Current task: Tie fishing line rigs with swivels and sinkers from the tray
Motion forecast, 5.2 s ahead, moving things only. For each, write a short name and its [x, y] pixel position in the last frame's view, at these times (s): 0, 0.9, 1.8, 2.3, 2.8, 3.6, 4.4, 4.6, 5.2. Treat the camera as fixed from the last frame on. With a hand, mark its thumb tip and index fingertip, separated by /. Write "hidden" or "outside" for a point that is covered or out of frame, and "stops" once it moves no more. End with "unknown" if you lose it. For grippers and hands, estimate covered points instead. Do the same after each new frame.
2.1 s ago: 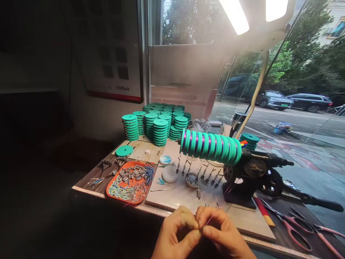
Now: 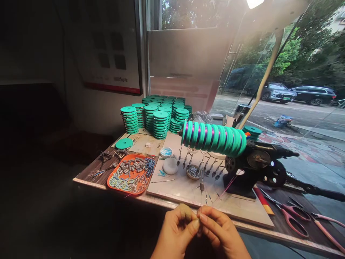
fishing line rig with sinker and swivel: [202, 187] [202, 187] [210, 192] [206, 190] [205, 189] hidden hidden hidden [205, 198]
thin pink thread: [222, 193] [223, 191] [228, 190] [231, 190] [221, 199] hidden hidden hidden [227, 193]
left hand: [202, 220]/[197, 233] [207, 220]/[196, 227] [203, 221]/[205, 231] [213, 229]/[209, 235] [203, 223]/[202, 235] [186, 205]/[196, 210] [188, 204]/[196, 208] [189, 207]/[200, 214] [215, 225]/[206, 227]
right hand: [199, 216]/[200, 221] [203, 217]/[196, 212] [214, 226]/[211, 220] [210, 223]/[206, 212] unknown

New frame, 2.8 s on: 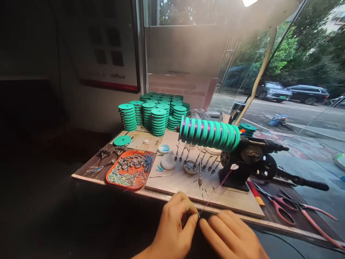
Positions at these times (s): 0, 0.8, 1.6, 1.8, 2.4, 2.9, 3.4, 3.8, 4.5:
fishing line rig with sinker and swivel: [200, 182] hidden hidden hidden [201, 191] [207, 184] [211, 183] [202, 177] [204, 189]
thin pink thread: [215, 191] hidden hidden hidden [221, 186] [228, 191] [226, 191] [230, 176] [232, 171]
left hand: [198, 213]/[197, 224] [182, 198]/[192, 202] [184, 196]/[191, 200] [185, 199]/[195, 205] [208, 214]/[200, 217] [222, 224]/[216, 225] [221, 218]/[216, 219] [213, 210]/[207, 218] [206, 208]/[212, 214]

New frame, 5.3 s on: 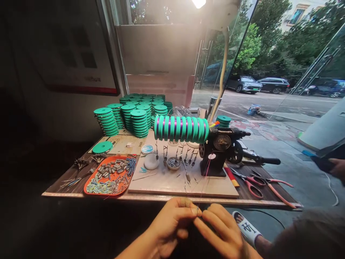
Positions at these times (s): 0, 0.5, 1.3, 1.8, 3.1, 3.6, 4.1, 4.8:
fishing line rig with sinker and swivel: [188, 178] [188, 177] [176, 176] [175, 177] [173, 178] [173, 177] [178, 177] [182, 191]
thin pink thread: [205, 181] [202, 181] [197, 171] [195, 177] [194, 177] [194, 176] [196, 179] hidden
left hand: [202, 212]/[196, 214] [187, 208]/[192, 216] [180, 204]/[178, 206] [182, 205]/[178, 204] [177, 203]/[172, 203] [176, 203]/[173, 202] [185, 208]/[183, 212] [170, 205]/[178, 205]
right hand: [204, 233]/[193, 226] [196, 238]/[196, 249] [181, 196]/[174, 194] [186, 223]/[178, 215] [182, 214]/[176, 211] [182, 221]/[177, 219] [191, 213]/[187, 206] [164, 181]/[166, 188]

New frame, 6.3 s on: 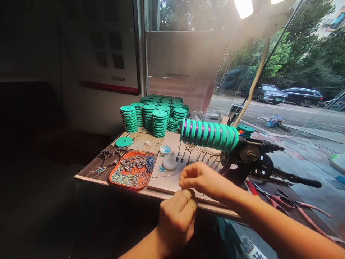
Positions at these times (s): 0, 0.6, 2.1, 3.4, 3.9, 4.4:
fishing line rig with sinker and swivel: hidden [200, 180] [197, 195] hidden [197, 177] [196, 179]
thin pink thread: hidden [224, 180] hidden hidden [215, 184] [217, 188]
left hand: [192, 205]/[202, 207] [206, 208]/[200, 209] [189, 205]/[198, 204] [190, 206]/[200, 204] [201, 202]/[198, 208] [204, 213]/[200, 211]
right hand: [182, 184]/[185, 186] [203, 217]/[203, 223] [190, 189]/[192, 197] [180, 185]/[186, 187] unknown

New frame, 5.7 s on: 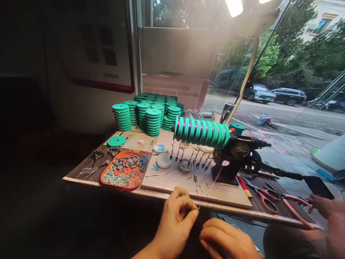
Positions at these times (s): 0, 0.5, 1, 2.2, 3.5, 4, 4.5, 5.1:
fishing line rig with sinker and swivel: [195, 178] [191, 177] [188, 175] [193, 176] [189, 175] [196, 179] [194, 178] [194, 178]
left hand: [198, 209]/[197, 217] [179, 202]/[188, 202] [189, 201]/[188, 204] [201, 207]/[193, 210] [195, 207]/[189, 206] [204, 214]/[198, 213] [200, 210]/[199, 218] [200, 207]/[194, 213]
right hand: [204, 234]/[201, 242] [178, 185]/[180, 190] [190, 189]/[186, 190] unknown

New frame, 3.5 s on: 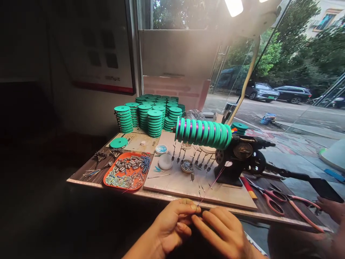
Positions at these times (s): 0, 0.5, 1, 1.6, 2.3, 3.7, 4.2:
fishing line rig with sinker and swivel: [192, 178] [200, 182] [198, 180] [197, 180] [203, 181] stops
thin pink thread: [212, 185] [219, 184] [218, 185] [217, 183] [222, 186] stops
left hand: [199, 211]/[193, 209] [208, 217]/[202, 217] [204, 214]/[203, 222] [204, 211]/[197, 216] [214, 221]/[213, 223] [214, 216]/[209, 224] [215, 220]/[210, 223]
right hand: [206, 231]/[195, 223] [204, 226]/[203, 232] [218, 211]/[214, 217] [203, 211]/[204, 214] [222, 221]/[215, 213] [219, 219]/[213, 214] [218, 225]/[208, 208]

